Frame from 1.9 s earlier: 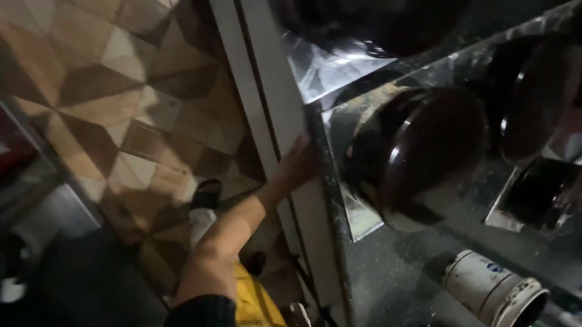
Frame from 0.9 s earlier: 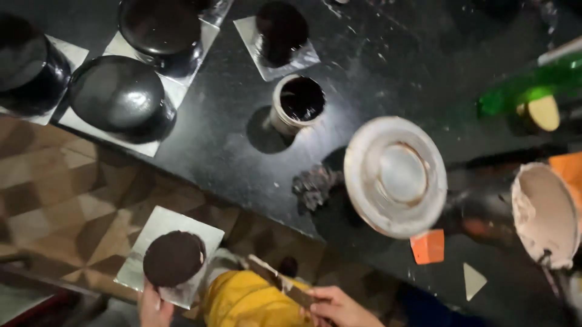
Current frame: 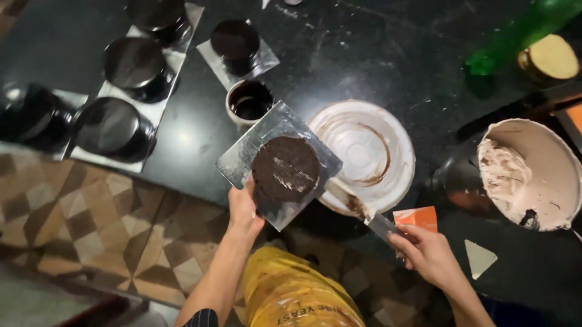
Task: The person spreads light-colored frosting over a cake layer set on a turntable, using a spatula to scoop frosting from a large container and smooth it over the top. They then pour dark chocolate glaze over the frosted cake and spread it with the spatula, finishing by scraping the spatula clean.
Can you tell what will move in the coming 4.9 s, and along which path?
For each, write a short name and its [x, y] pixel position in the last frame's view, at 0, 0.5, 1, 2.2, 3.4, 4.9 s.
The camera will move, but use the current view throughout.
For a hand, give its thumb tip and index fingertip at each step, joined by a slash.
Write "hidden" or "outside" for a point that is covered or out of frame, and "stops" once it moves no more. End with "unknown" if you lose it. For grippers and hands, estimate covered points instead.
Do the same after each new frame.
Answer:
small round chocolate layer cake: [286, 170] [345, 162] [360, 163] [360, 161] [349, 164] [368, 157]
square silver cake board: [279, 165] [317, 155] [211, 177] [238, 160] stops
long metal spatula with dark handle: [375, 221] [368, 219] [379, 207] [400, 261] [420, 239] [532, 258]
large steel bowl of frosting: [517, 175] [517, 175] [517, 175] [517, 175] [517, 175] [507, 198]
left hand: [254, 173]/[258, 163] [291, 157]/[295, 158] [182, 193]/[180, 191] [332, 134]/[317, 103] [292, 191]/[301, 198] [482, 151]/[487, 146]
right hand: [394, 239]/[392, 230] [370, 224]/[367, 225] [380, 218]/[378, 220] [411, 279]/[413, 275] [420, 254]/[417, 255] [540, 273]/[543, 271]

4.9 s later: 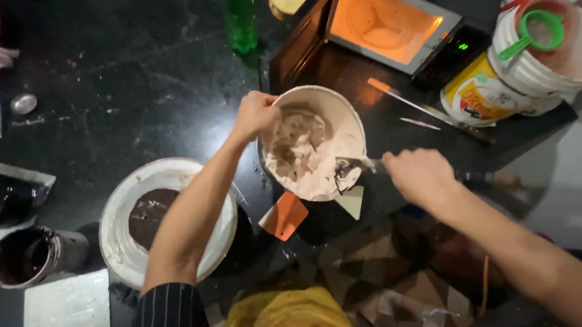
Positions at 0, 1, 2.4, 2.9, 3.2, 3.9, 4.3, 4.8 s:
long metal spatula with dark handle: [379, 166] [319, 234] [337, 219] [334, 229] [336, 251] [306, 246] [341, 217] [316, 219]
large steel bowl of frosting: [312, 143] [316, 180] [307, 188] [308, 183] [310, 179] [308, 187] [305, 186] [308, 173]
left hand: [277, 110]/[282, 100] [295, 165]/[290, 167] [291, 164]/[291, 167] [286, 161]/[281, 165] [281, 158]/[278, 160] [288, 168]/[287, 170] [289, 168]/[289, 167] [275, 156]/[270, 160]
right hand: [391, 175]/[393, 169] [337, 249]/[327, 231] [346, 225]/[334, 217] [333, 240]/[324, 234] [351, 274]/[345, 253] [336, 249]/[319, 233] [342, 224]/[335, 216] [326, 246]/[323, 228]

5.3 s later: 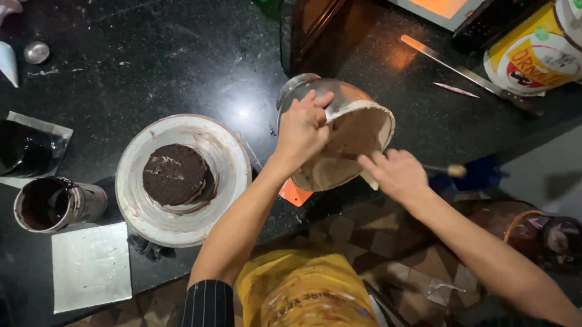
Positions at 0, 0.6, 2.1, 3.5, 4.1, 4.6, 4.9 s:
small round chocolate layer cake: [177, 175] [177, 175] [140, 181] [146, 180] [145, 182] [151, 182] [147, 183]
long metal spatula with dark handle: [373, 162] [345, 195] [223, 181] [219, 174] [218, 192] [227, 167] [223, 181]
round white cake turntable: [184, 181] [184, 181] [142, 187] [150, 186] [153, 185] [161, 184] [154, 185]
large steel bowl of frosting: [339, 137] [340, 116] [329, 82] stops
left hand: [320, 124]/[318, 126] [296, 93]/[294, 83] [209, 238]/[220, 236] [204, 238]/[214, 237] [196, 236]/[205, 236] [212, 241]/[218, 244] [225, 252]/[231, 247]
right hand: [377, 172]/[361, 160] [356, 207]/[345, 199] [240, 196]/[224, 177] [235, 200]/[221, 187] [231, 202]/[216, 186] [244, 187]/[233, 172] [244, 196]/[233, 179]

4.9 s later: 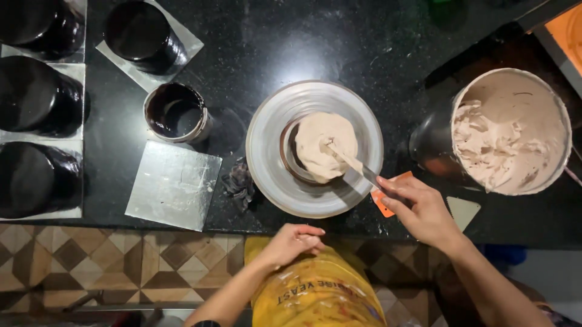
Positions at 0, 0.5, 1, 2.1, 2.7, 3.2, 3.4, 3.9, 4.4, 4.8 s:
small round chocolate layer cake: [325, 147] [322, 143] [320, 145] [352, 133] stops
long metal spatula with dark handle: [369, 174] [368, 171] [363, 173] [521, 218] [527, 263] [487, 214] [525, 205] [430, 226] [445, 226] [440, 226]
round white cake turntable: [315, 149] [315, 147] [312, 147] [338, 140] stops
large steel bowl of frosting: [500, 133] [500, 133] [500, 133] [500, 133] [492, 128] [497, 170] [495, 176] [508, 183] stops
left hand: [307, 229]/[312, 227] [275, 195]/[275, 197] [313, 235]/[315, 236] [283, 199]/[291, 208] [446, 105]/[437, 102] [454, 134]/[453, 133] [450, 145]/[444, 144] [465, 158]/[458, 155] [472, 155]/[466, 155] [479, 152]/[469, 155]
right hand: [386, 199]/[382, 178] [390, 198]/[381, 178] [387, 198]/[378, 178] [500, 252]/[520, 232] [532, 280]/[520, 272] [505, 213]/[498, 201] [515, 197]/[516, 184] [449, 245]/[444, 226] [461, 236]/[455, 228] [442, 242]/[435, 230]

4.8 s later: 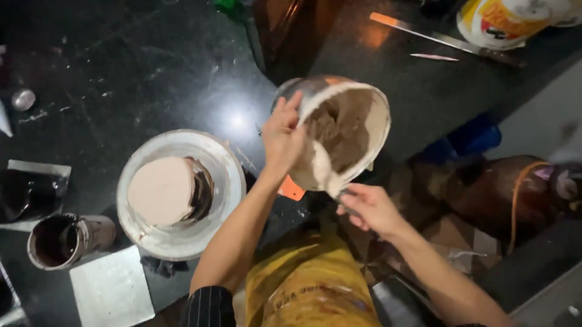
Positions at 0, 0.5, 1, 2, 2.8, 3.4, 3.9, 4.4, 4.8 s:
small round chocolate layer cake: [167, 191] [167, 191] [167, 191] [167, 191] [158, 185] [181, 200] [180, 188] [189, 180] [193, 176]
long metal spatula with dark handle: [339, 193] [349, 210] [358, 160] [391, 147] [106, 201] [91, 188] [118, 193] [74, 140] [408, 37]
round white cake turntable: [181, 195] [181, 195] [181, 195] [181, 195] [175, 188] [185, 184] [197, 180] [200, 176] [203, 176]
large steel bowl of frosting: [336, 134] [332, 136] [327, 136] [314, 65] stops
left hand: [301, 122]/[294, 129] [297, 124]/[290, 127] [298, 136]/[288, 137] [266, 122]/[269, 120] [203, 226]/[208, 221] [208, 226]/[213, 222] [210, 228]/[215, 223] [205, 231]/[211, 230] [212, 234]/[217, 229]
right hand: [348, 206]/[340, 198] [361, 217]/[354, 218] [380, 167]/[360, 159] [388, 178]/[377, 160] [131, 234]/[117, 227] [133, 225]/[128, 220] [142, 228]/[139, 219] [102, 146]/[82, 142] [399, 46]/[400, 38]

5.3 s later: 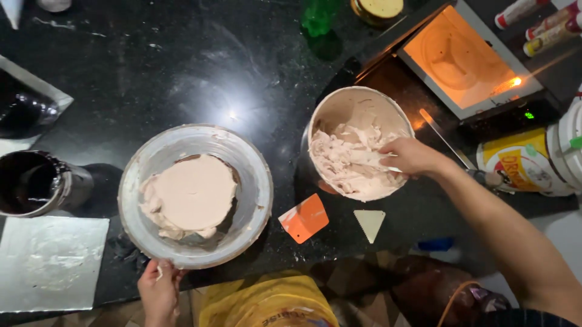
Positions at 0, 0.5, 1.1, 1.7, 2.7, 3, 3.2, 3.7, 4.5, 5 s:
small round chocolate layer cake: [191, 197] [203, 194] [175, 192] [201, 198] [201, 198] [218, 190] [208, 184] [206, 187] [211, 195] [211, 195]
long metal spatula with dark handle: [391, 161] [263, 192] [120, 198] [356, 129] [395, 156] [263, 191] [180, 211] [175, 216] [329, 133] [386, 147]
round white cake turntable: [195, 196] [209, 199] [191, 196] [200, 206] [200, 206] [218, 202] [211, 197] [213, 197] stops
left hand: [165, 260]/[172, 254] [190, 253]/[195, 247] [199, 254]/[204, 248] [202, 269]/[205, 264] [182, 258]/[187, 251] [196, 253]/[205, 249] [199, 250]/[209, 247] [193, 248]/[202, 249] [196, 260]/[203, 258] [177, 261]/[185, 260]
right hand: [385, 160]/[381, 155] [288, 200]/[268, 187] [140, 251]/[138, 241] [351, 140]/[346, 131] [392, 160]/[390, 163] [291, 205]/[271, 188] [173, 247]/[157, 239] [175, 254]/[176, 241] [326, 141]/[317, 127] [375, 151]/[369, 142]

